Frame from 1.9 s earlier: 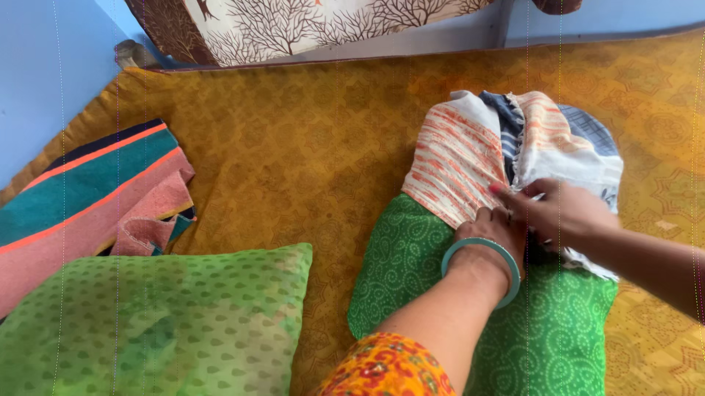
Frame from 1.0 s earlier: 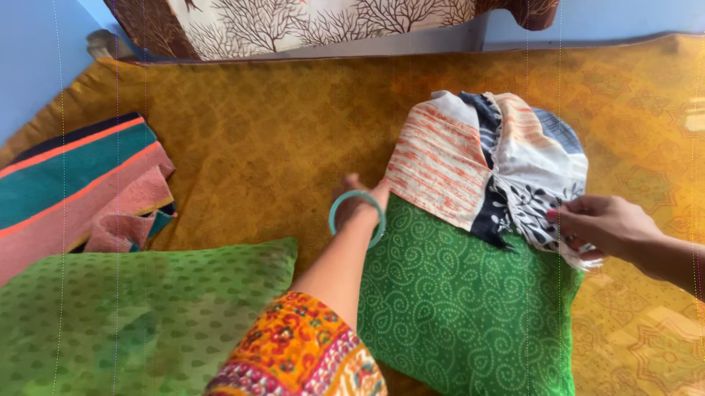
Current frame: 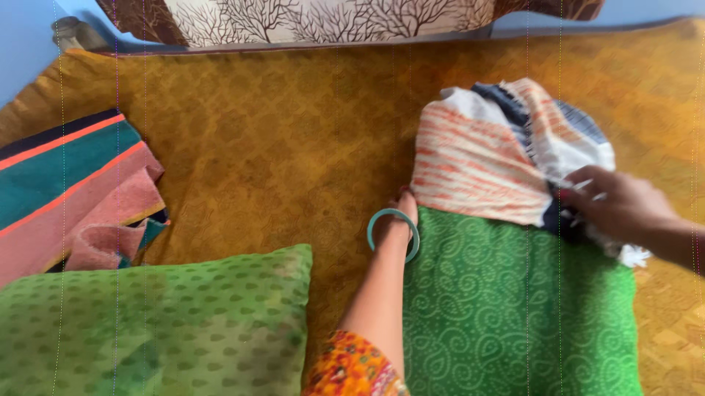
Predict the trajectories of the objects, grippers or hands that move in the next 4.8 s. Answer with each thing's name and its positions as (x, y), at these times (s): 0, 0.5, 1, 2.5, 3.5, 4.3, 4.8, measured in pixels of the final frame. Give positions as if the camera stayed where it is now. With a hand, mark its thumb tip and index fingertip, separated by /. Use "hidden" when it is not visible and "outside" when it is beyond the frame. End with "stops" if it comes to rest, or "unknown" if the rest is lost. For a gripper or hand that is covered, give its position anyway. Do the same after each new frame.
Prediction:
green paisley pillow with patterned cloth cover: (518, 244) (522, 241) (528, 242) (506, 243) (508, 242) (507, 254) (522, 254)
left hand: (403, 183)/(398, 199) (428, 168)/(434, 184) (460, 161)/(468, 173) (399, 168)/(383, 178) (482, 207)/(446, 156) (470, 210)/(430, 186) (513, 195)/(493, 137)
right hand: (560, 196)/(572, 184) (590, 193)/(607, 182) (620, 206)/(635, 193) (626, 222)/(620, 221) (599, 213)/(598, 215) (586, 233)/(593, 251) (643, 177)/(629, 171)

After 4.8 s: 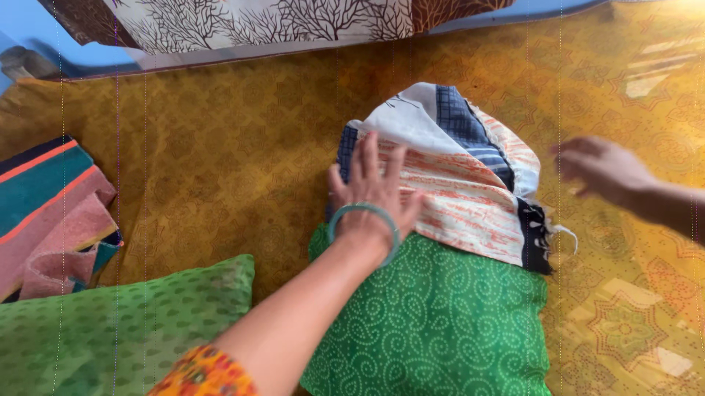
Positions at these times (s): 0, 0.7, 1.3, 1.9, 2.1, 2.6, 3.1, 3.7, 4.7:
green paisley pillow with patterned cloth cover: (435, 251) (431, 228) (438, 216) (440, 220) (448, 220) (442, 218) (449, 229) (439, 235) (443, 230)
left hand: (421, 195)/(398, 139) (450, 205)/(415, 155) (474, 221)/(427, 159) (513, 221)/(464, 155) (513, 232)/(476, 156) (491, 215)/(466, 171) (479, 229)/(472, 188) (539, 263)/(528, 245) (542, 223)/(524, 185)
right hand: (558, 159)/(550, 153) (489, 149)/(500, 138) (574, 150)/(594, 140) (554, 154)/(569, 145) (567, 167)/(579, 157) (541, 149)/(552, 130) (573, 171)/(583, 163) (569, 173)/(566, 167) (573, 150)/(578, 150)

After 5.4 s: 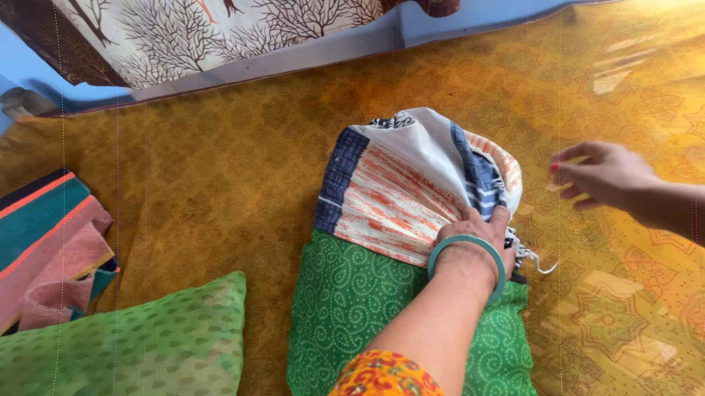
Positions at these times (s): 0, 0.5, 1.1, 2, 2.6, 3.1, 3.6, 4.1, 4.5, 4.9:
left hand: (511, 250)/(494, 209) (501, 248)/(493, 206) (496, 248)/(488, 197) (490, 258)/(480, 203) (477, 233)/(472, 175) (479, 234)/(483, 203) (477, 237)/(479, 210) (481, 245)/(473, 212) (479, 242)/(472, 213) (480, 231)/(491, 196)
right hand: (556, 166)/(556, 164) (507, 214)/(511, 218) (502, 212)/(515, 221) (496, 199)/(509, 200) (488, 222)/(489, 197) (493, 211)/(501, 186) (494, 222)/(499, 206) (499, 227)/(505, 206) (500, 209)/(522, 203) (501, 171)/(516, 179)

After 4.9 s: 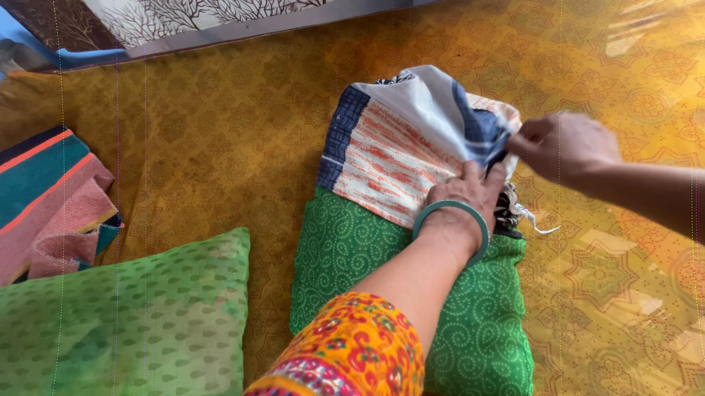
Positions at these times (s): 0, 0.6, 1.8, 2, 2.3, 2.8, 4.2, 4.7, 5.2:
green paisley pillow with patterned cloth cover: (413, 225) (408, 224) (410, 222) (412, 218) (409, 216) (416, 208) (409, 210) (407, 205) (404, 208)
left hand: (480, 201)/(493, 165) (493, 170)/(502, 121) (501, 102)/(483, 108) (493, 97)/(477, 108) (502, 95)/(484, 109) (507, 120)/(482, 104) (482, 135)/(489, 115) (493, 148)/(494, 123) (501, 150)/(498, 134)
right hand: (505, 139)/(520, 149) (513, 114)/(530, 130) (511, 118)/(523, 123) (500, 136)/(516, 118) (503, 134)/(516, 126) (509, 98)/(515, 107) (506, 99)/(519, 106) (508, 91)/(524, 98) (503, 103)/(515, 108)

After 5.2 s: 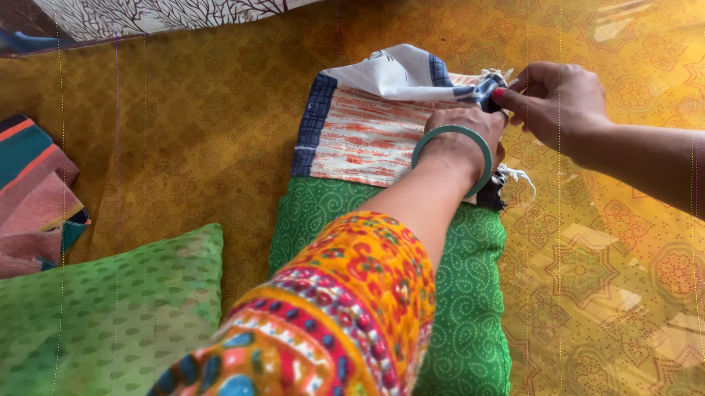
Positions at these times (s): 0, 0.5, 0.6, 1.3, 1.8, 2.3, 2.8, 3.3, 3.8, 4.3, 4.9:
green paisley pillow with patterned cloth cover: (393, 204) (397, 203) (396, 205) (394, 204) (396, 204) (400, 203) (396, 202) (400, 203) (399, 206) (407, 210) (372, 191)
left hand: (494, 143)/(491, 126) (493, 134)/(487, 123) (502, 146)/(491, 133) (491, 136)/(466, 129) (486, 124)/(470, 125) (478, 134)/(477, 131) (478, 130)/(469, 125) (474, 141)/(466, 141) (472, 138)/(465, 139) (388, 157)/(381, 116) (277, 195)/(280, 222)
right hand: (497, 94)/(509, 99) (492, 94)/(506, 100) (490, 92)/(505, 97) (486, 132)/(479, 119) (485, 151)/(476, 96) (480, 139)/(480, 115) (482, 141)/(488, 122) (474, 151)/(472, 134) (470, 145)/(468, 128) (488, 138)/(515, 119) (375, 103)/(408, 92)

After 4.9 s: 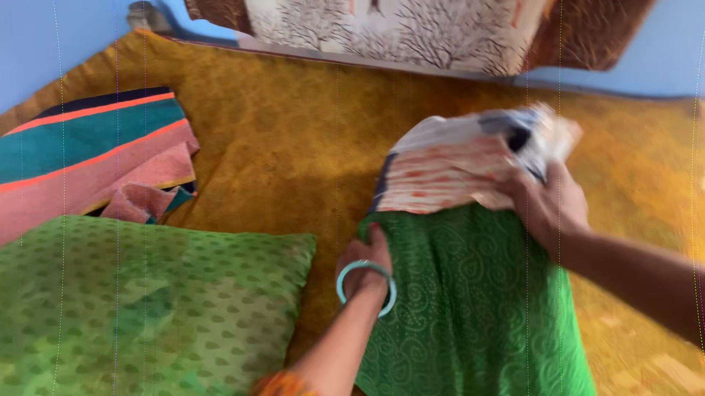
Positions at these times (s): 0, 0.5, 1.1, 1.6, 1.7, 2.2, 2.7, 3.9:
green paisley pillow with patterned cloth cover: (468, 253) (276, 196) (272, 247) (286, 245) (275, 230) (263, 206) (302, 258) (320, 251)
left hand: (373, 225)/(360, 249) (139, 179)/(121, 211) (147, 219)/(51, 236) (165, 217)/(108, 260) (181, 207)/(106, 250) (216, 220)/(122, 244) (240, 277)/(150, 315) (257, 263)/(175, 298)
right hand: (506, 179)/(534, 177) (304, 93)/(341, 68) (236, 204)/(251, 141) (231, 191)/(218, 150) (232, 176)/(221, 141) (261, 181)/(244, 151) (301, 209)/(285, 178) (289, 230)/(289, 230)

